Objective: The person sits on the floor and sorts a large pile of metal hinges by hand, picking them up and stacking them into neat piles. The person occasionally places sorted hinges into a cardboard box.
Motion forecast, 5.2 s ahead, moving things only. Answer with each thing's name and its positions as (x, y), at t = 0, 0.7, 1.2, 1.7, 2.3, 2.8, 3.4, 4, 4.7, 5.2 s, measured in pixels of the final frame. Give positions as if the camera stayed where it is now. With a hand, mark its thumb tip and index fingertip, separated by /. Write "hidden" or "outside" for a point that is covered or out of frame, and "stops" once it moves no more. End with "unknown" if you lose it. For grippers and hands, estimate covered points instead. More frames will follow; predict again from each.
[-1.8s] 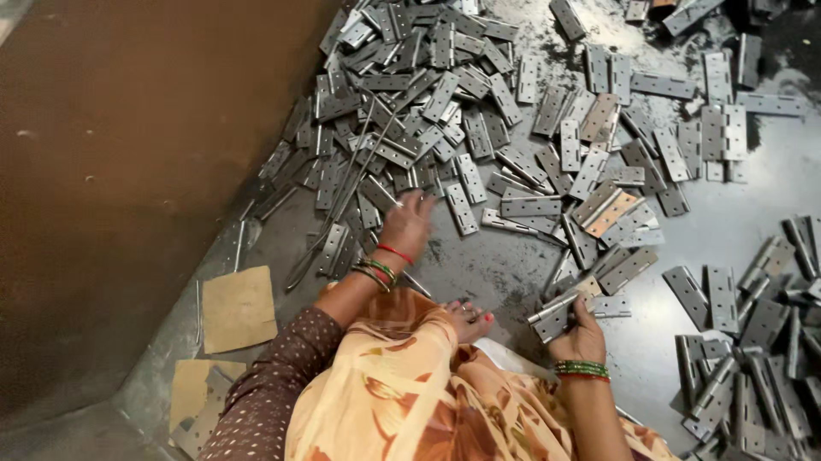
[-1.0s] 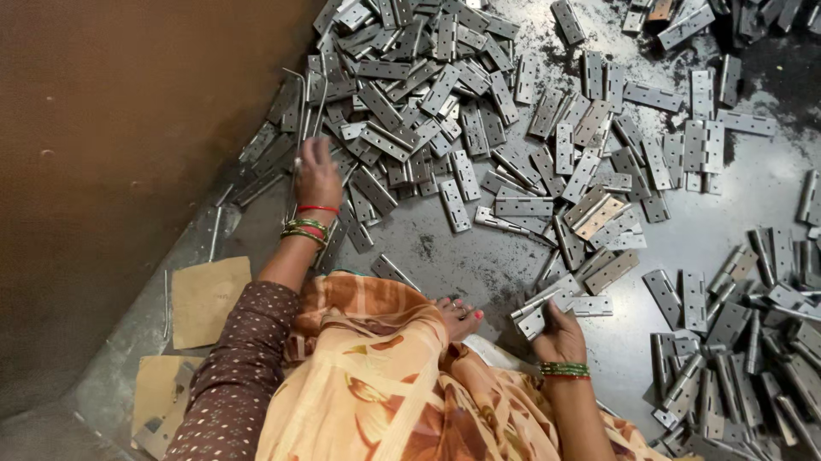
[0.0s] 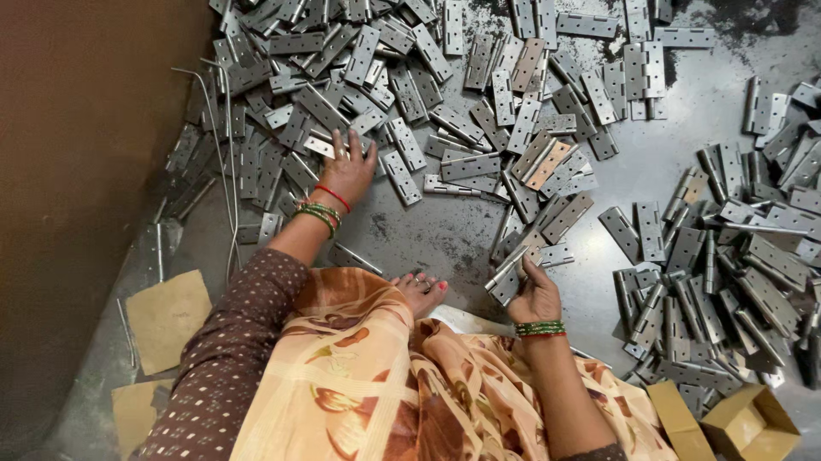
stack of steel hinges: (512, 273) (510, 278) (509, 278) (509, 280) (504, 280) (504, 280) (495, 282) (504, 280) (499, 280) (497, 278)
steel hinge: hidden hidden (353, 175) (361, 179) (401, 193) hidden hidden hidden hidden hidden
steel hinge: hidden (316, 188) (316, 188) (316, 188) (316, 188) (316, 188) (331, 218) hidden hidden hidden
steel hinge: hidden hidden hidden hidden hidden hidden (359, 220) (360, 207) (384, 225) (383, 228)
left hand: (358, 166)/(373, 141) (370, 213)/(380, 201) (368, 231)/(379, 217) (349, 193)/(350, 170) (394, 212)/(384, 190) (383, 230)/(357, 198) (337, 243)/(326, 215) (361, 226)/(340, 193) (375, 241)/(387, 215) (375, 241)/(385, 220)
right hand: (529, 258)/(523, 250) (528, 264)/(519, 257) (526, 262)/(516, 255) (527, 262)/(518, 255) (520, 265)/(511, 256) (516, 270)/(503, 260) (518, 266)/(496, 256) (530, 275)/(507, 258) (523, 268)/(501, 257) (521, 265)/(504, 257)

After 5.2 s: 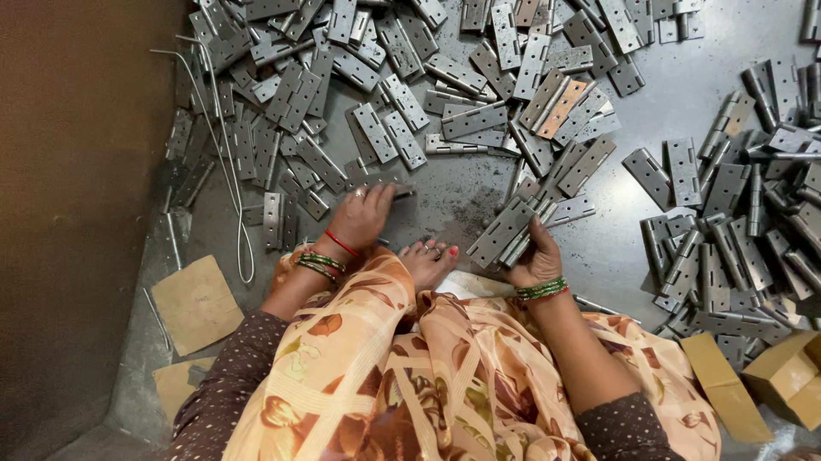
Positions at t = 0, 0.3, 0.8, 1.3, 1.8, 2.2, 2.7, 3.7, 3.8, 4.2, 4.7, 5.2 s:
stack of steel hinges: (509, 233) (506, 235) (524, 235) (526, 231) (521, 231) (522, 230) (524, 232) (512, 235) (511, 233) (515, 224) (531, 227) (531, 228)
steel hinge: hidden hidden hidden (383, 193) (387, 185) (391, 187) (384, 180) (503, 214) (511, 218) (518, 218) hidden hidden
small bunch of steel hinges: hidden hidden hidden hidden hidden hidden hidden hidden hidden hidden (391, 129) (410, 145)
left hand: (381, 205)/(388, 182) (373, 177)/(358, 151) (409, 177)/(409, 158) (380, 201)/(362, 175) (389, 202)/(367, 165) (390, 208)/(398, 186) (372, 191)/(380, 167) (487, 224)/(504, 203) (488, 224)/(501, 210) (501, 253)/(527, 223) (368, 125)/(387, 111) (399, 140)/(412, 139)
right hand: (534, 217)/(517, 210) (534, 220)/(514, 213) (546, 228)/(511, 208) (553, 226)/(511, 210) (545, 226)/(509, 213) (547, 224)/(511, 214) (551, 226)/(524, 216) (546, 236)/(505, 216) (542, 236)/(505, 216) (545, 236)/(512, 217) (574, 230)/(538, 212) (574, 230)/(540, 212)

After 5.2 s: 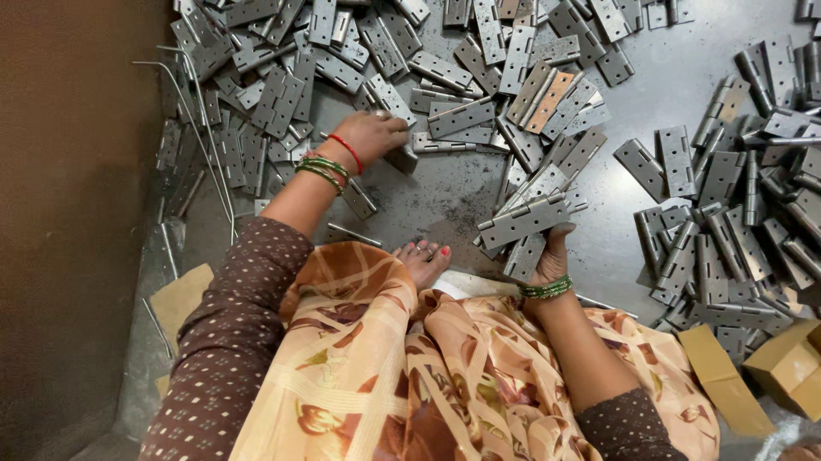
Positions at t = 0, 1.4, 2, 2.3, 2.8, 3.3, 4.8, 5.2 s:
stack of steel hinges: (525, 224) (522, 228) (524, 222) (522, 221) (521, 224) (521, 223) outside outside
small bunch of steel hinges: (396, 147) (381, 135) (323, 155) (336, 156) (316, 148) (321, 148) hidden hidden
left hand: (384, 143)/(398, 141) (379, 124)/(395, 120) (350, 166)/(307, 131) (346, 165)/(323, 137) (331, 160)/(304, 142) (331, 159)/(309, 140) (419, 216)/(424, 185) (431, 212)/(437, 181)
right hand: (568, 225)/(533, 207) (565, 227)/(527, 209) (567, 224)/(533, 206) (563, 223)/(531, 208) (564, 225)/(529, 210) (562, 226)/(529, 210) outside outside

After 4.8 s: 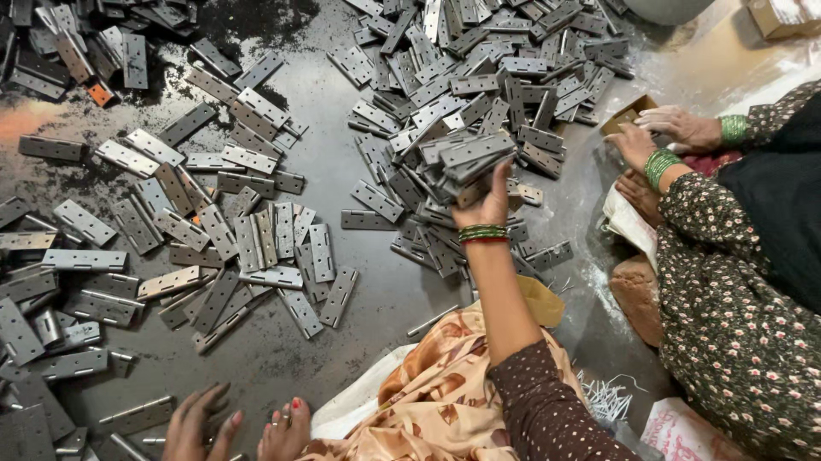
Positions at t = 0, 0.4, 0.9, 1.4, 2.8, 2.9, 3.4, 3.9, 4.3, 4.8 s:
stack of steel hinges: (475, 164) (525, 129) hidden hidden hidden hidden hidden hidden hidden hidden
stack of steel hinges: hidden hidden hidden hidden (247, 415) (249, 419) (263, 390) (243, 410) (241, 414) (250, 389)
steel hinge: hidden hidden hidden hidden (14, 419) (18, 421) (257, 383) hidden hidden hidden
left hand: (237, 416)/(220, 389) (235, 409)/(219, 381) outside outside (49, 448)/(31, 449) (45, 452)/(37, 453) outside/(180, 436) (64, 451)/(61, 451) outside (227, 450)/(203, 424)
right hand: (508, 166)/(480, 148) (537, 158)/(512, 145) (339, 262)/(331, 220) (254, 416)/(228, 379) (229, 410)/(206, 402) (224, 407)/(205, 407) (253, 373)/(239, 372) (232, 402)/(221, 397) (229, 406)/(217, 400) (253, 387)/(236, 392)

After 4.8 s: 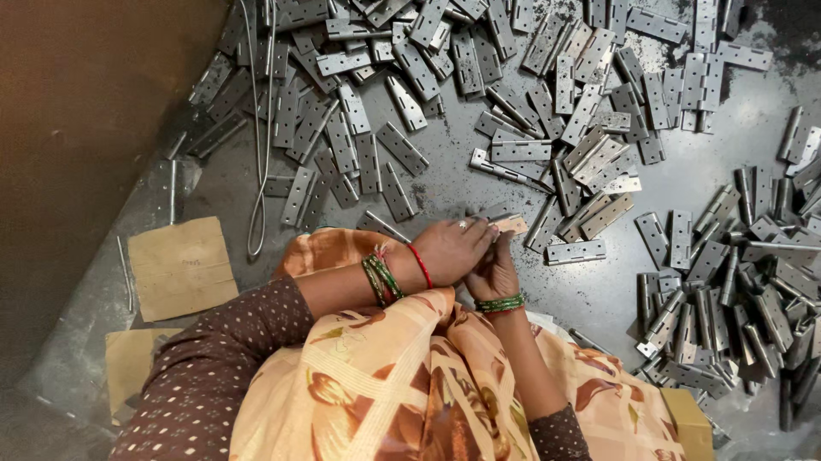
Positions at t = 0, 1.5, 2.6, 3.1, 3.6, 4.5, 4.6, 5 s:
stack of steel hinges: (498, 233) (489, 243) (489, 242) (490, 254) (490, 252) (491, 242) stops
steel hinge: (405, 102) (405, 102) (444, 150) (486, 264) hidden hidden hidden hidden
steel hinge: (396, 193) (396, 193) (396, 193) (396, 193) (399, 212) (445, 231) (446, 232) (494, 224)
left hand: (478, 249)/(495, 221) (421, 163)/(432, 152) (444, 173)/(435, 155) (369, 165)/(376, 168) (391, 200)/(393, 196) (429, 223)/(439, 213) (432, 227)/(438, 219) (479, 229)/(474, 197)
right hand: (509, 237)/(482, 222) (501, 234)/(482, 226) (511, 245)/(485, 224) (515, 244)/(497, 226) (520, 242)/(489, 218) (513, 239)/(493, 220) (522, 239)/(503, 219) (536, 250)/(507, 222)

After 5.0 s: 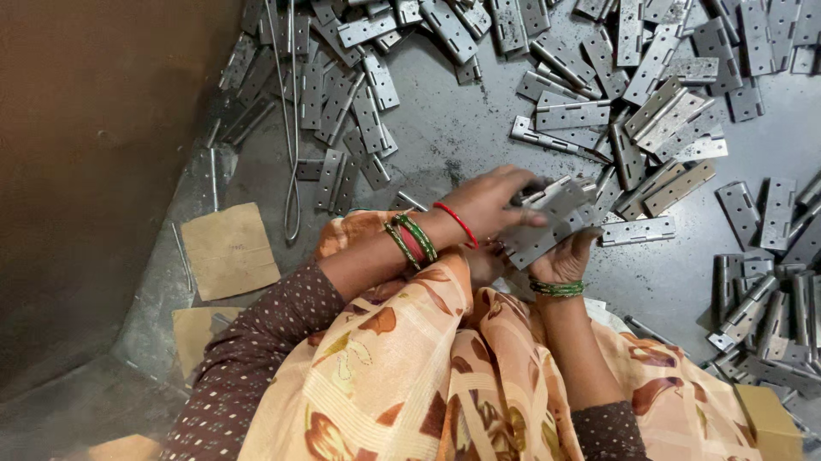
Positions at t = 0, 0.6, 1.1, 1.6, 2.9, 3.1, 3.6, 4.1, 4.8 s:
stack of steel hinges: (549, 222) (546, 228) (551, 229) (555, 231) (551, 231) (552, 231) (555, 234) (555, 231) (575, 215)
steel hinge: (545, 205) (548, 237) hidden hidden hidden hidden hidden hidden hidden
small bunch of steel hinges: hidden (425, 139) (443, 163) (443, 163) (448, 163) (443, 162) (435, 234) (431, 204) (534, 205)
left hand: (530, 208)/(524, 171) (416, 145)/(424, 106) (393, 79)/(404, 65) (384, 129)/(387, 132) (437, 182)/(446, 167) (427, 164)/(443, 148) (427, 233)/(442, 217) (428, 221)/(438, 196) (537, 229)/(561, 186)
right hand: (599, 231)/(565, 198) (583, 227)/(547, 195) (590, 228)/(556, 197) (594, 229)/(561, 196) (590, 230)/(559, 205) (591, 229)/(556, 201) (595, 231)/(562, 204) (581, 220)/(565, 210) (540, 226)/(581, 197)

